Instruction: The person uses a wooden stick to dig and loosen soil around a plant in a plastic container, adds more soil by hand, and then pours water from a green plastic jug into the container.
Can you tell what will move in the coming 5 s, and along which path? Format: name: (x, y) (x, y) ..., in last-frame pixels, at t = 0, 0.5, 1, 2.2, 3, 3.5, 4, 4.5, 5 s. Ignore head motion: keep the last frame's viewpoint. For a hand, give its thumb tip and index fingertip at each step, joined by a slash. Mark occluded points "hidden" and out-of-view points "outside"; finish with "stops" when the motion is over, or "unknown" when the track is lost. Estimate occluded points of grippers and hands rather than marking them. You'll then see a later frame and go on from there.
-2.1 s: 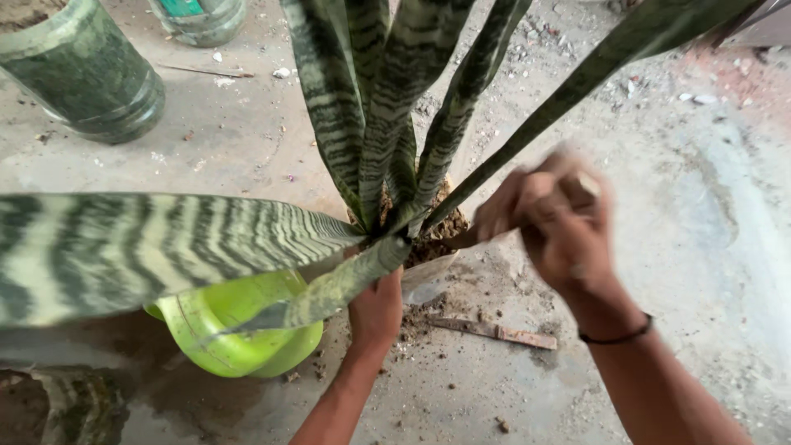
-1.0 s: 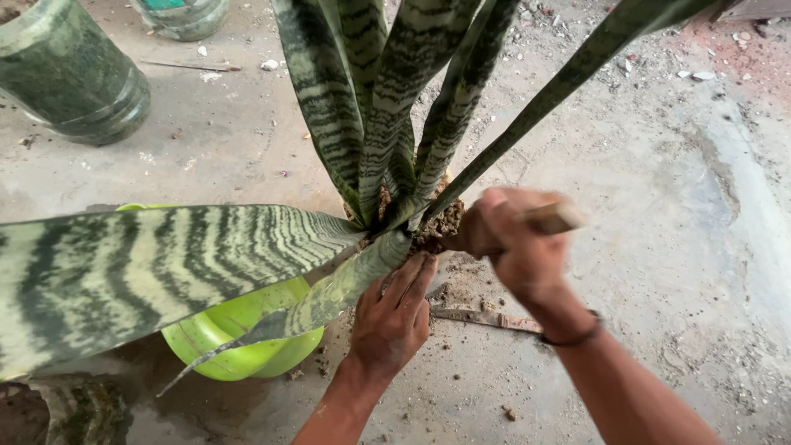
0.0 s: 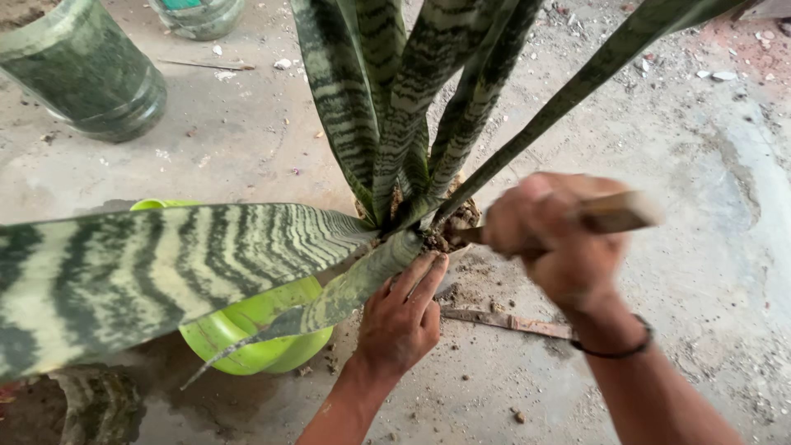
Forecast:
wooden stick: (556, 222) (538, 203) (538, 205) (584, 188) (513, 211) (512, 210) (507, 218) stops
left hand: (425, 299)/(441, 259) (423, 303)/(439, 257) (422, 303)/(439, 255) (422, 302)/(435, 254) (423, 302)/(437, 254) (422, 305)/(435, 257) (403, 295)/(407, 261) (400, 298)/(412, 264) (402, 298)/(415, 265)
right hand: (547, 205)/(558, 253) (534, 163)/(548, 213) (519, 170)/(535, 214) (584, 159)/(588, 212) (496, 178)/(504, 223) (493, 174)/(506, 224) (502, 173)/(514, 213) (516, 170)/(534, 220) (510, 183)/(527, 225)

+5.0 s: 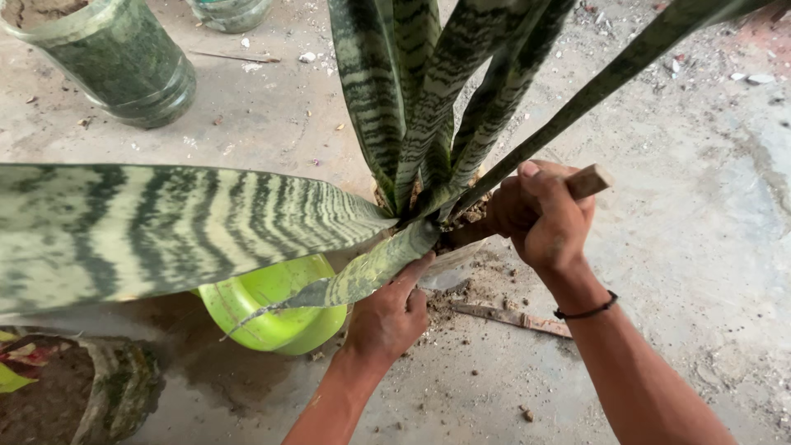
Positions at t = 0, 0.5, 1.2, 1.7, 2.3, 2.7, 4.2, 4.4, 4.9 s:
wooden stick: (522, 210) (514, 212) (524, 216) (510, 232) (538, 221) (516, 224) (518, 234) (513, 232) (521, 230)
right hand: (526, 178)/(542, 220) (519, 179)/(534, 220) (532, 188)/(537, 227) (517, 211)/(507, 232) (573, 170)/(556, 221) (528, 205)/(518, 252) (540, 189)/(525, 241) (534, 191)/(528, 243) (528, 202)/(530, 254)

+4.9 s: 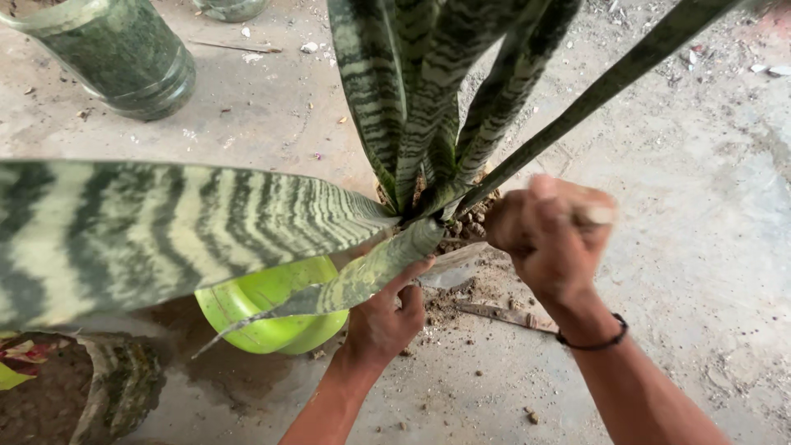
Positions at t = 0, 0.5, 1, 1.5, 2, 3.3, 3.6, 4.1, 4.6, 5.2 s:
wooden stick: (538, 225) (540, 233) (521, 244) (508, 244) (518, 228) (555, 224) (540, 225) (563, 241) (549, 247) (511, 218)
snake plant in plastic container: (438, 218) (441, 216) (441, 216) (437, 220) (440, 219) (447, 216) (445, 211) (438, 212) (446, 212) (444, 201)
left hand: (407, 282)/(429, 258) (408, 281)/(431, 259) (411, 283)/(433, 258) (411, 286)/(432, 261) (413, 285)/(432, 260) (415, 242)/(411, 242) (411, 232)/(398, 224) (422, 254)/(415, 254) (434, 237)/(392, 217) (416, 228)/(385, 191)
right hand: (547, 195)/(546, 250) (543, 206)/(541, 254) (522, 219)/(525, 270) (507, 216)/(499, 258) (528, 183)/(515, 221) (590, 191)/(600, 246) (540, 201)/(560, 248) (567, 219)/(575, 263) (574, 219)/(571, 250) (591, 233)/(582, 205)

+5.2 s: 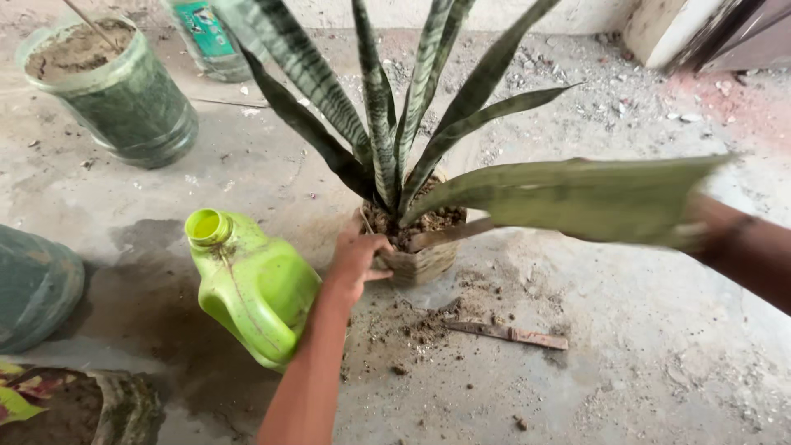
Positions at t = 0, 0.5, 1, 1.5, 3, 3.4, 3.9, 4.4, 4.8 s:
wooden stick: (470, 229) (430, 229) (477, 192) (464, 226) (480, 167) (455, 208) (452, 206) (466, 164) (470, 166)
left hand: (391, 245)/(363, 218) (391, 250)/(357, 232) (372, 250)/(364, 248) (367, 262)/(363, 273) (399, 263)/(341, 214) stops
right hand: (532, 234)/(524, 214) (509, 198)/(515, 193) (511, 178)/(511, 183) (484, 215)/(486, 220) (505, 167)/(512, 151) (469, 166)/(474, 167) (474, 152)/(480, 155) (478, 147)/(499, 130) (473, 144)/(487, 134)

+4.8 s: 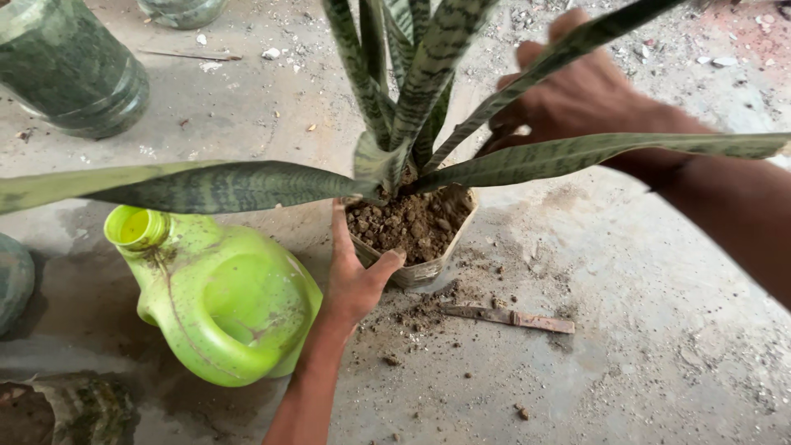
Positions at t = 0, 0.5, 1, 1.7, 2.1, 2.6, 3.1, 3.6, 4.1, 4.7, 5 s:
wooden stick: (492, 146) (488, 142) (458, 203) (433, 237) (482, 229) (527, 201) (519, 248) stops
left hand: (401, 254)/(336, 199) (402, 252)/(329, 200) (405, 253)/(329, 201) (351, 230)/(357, 212) (369, 242)/(373, 228) (423, 234)/(415, 194) (406, 242)/(389, 221) (420, 251)/(386, 233) (392, 243)/(389, 228) (393, 229)/(400, 207) (403, 232)/(394, 206)
right hand: (494, 116)/(512, 102) (516, 119)/(545, 96) (494, 210)/(521, 201) (447, 244)/(468, 252) (490, 249)/(491, 224) (578, 214)/(568, 208) (508, 206)/(498, 199) (432, 201)/(420, 200) (416, 259)/(414, 227) (408, 229)/(422, 213) (419, 201)/(412, 192)

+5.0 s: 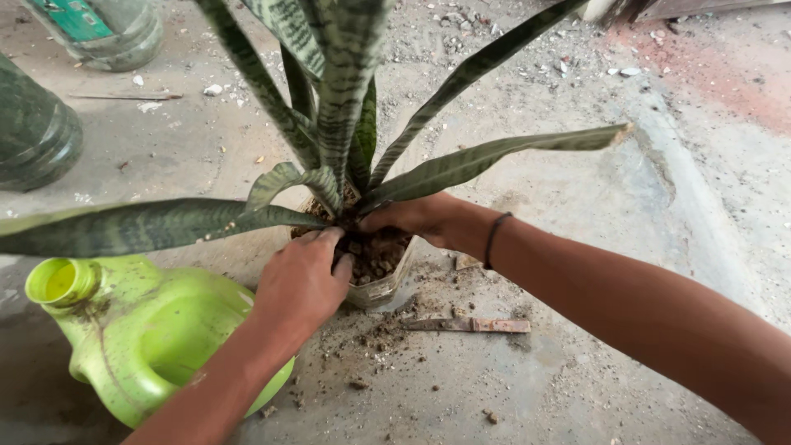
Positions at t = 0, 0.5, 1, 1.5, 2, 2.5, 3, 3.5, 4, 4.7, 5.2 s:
left hand: (348, 259)/(339, 234) (331, 260)/(341, 250) (368, 257)/(380, 257) (359, 248)/(366, 247) (381, 254)/(385, 248) (376, 264)/(379, 255) (337, 242)/(362, 246) (340, 262)/(352, 238) (307, 269)/(309, 249) (328, 267)/(313, 240) (336, 271)/(316, 262)
right hand: (364, 225)/(358, 217) (383, 212)/(373, 215) (403, 211)/(392, 224) (391, 213)/(380, 218) (387, 216)/(383, 221) (394, 214)/(381, 226) (446, 170)/(382, 201) (404, 206)/(389, 199) (346, 289)/(319, 263) (408, 223)/(384, 218) (398, 254)/(374, 225)

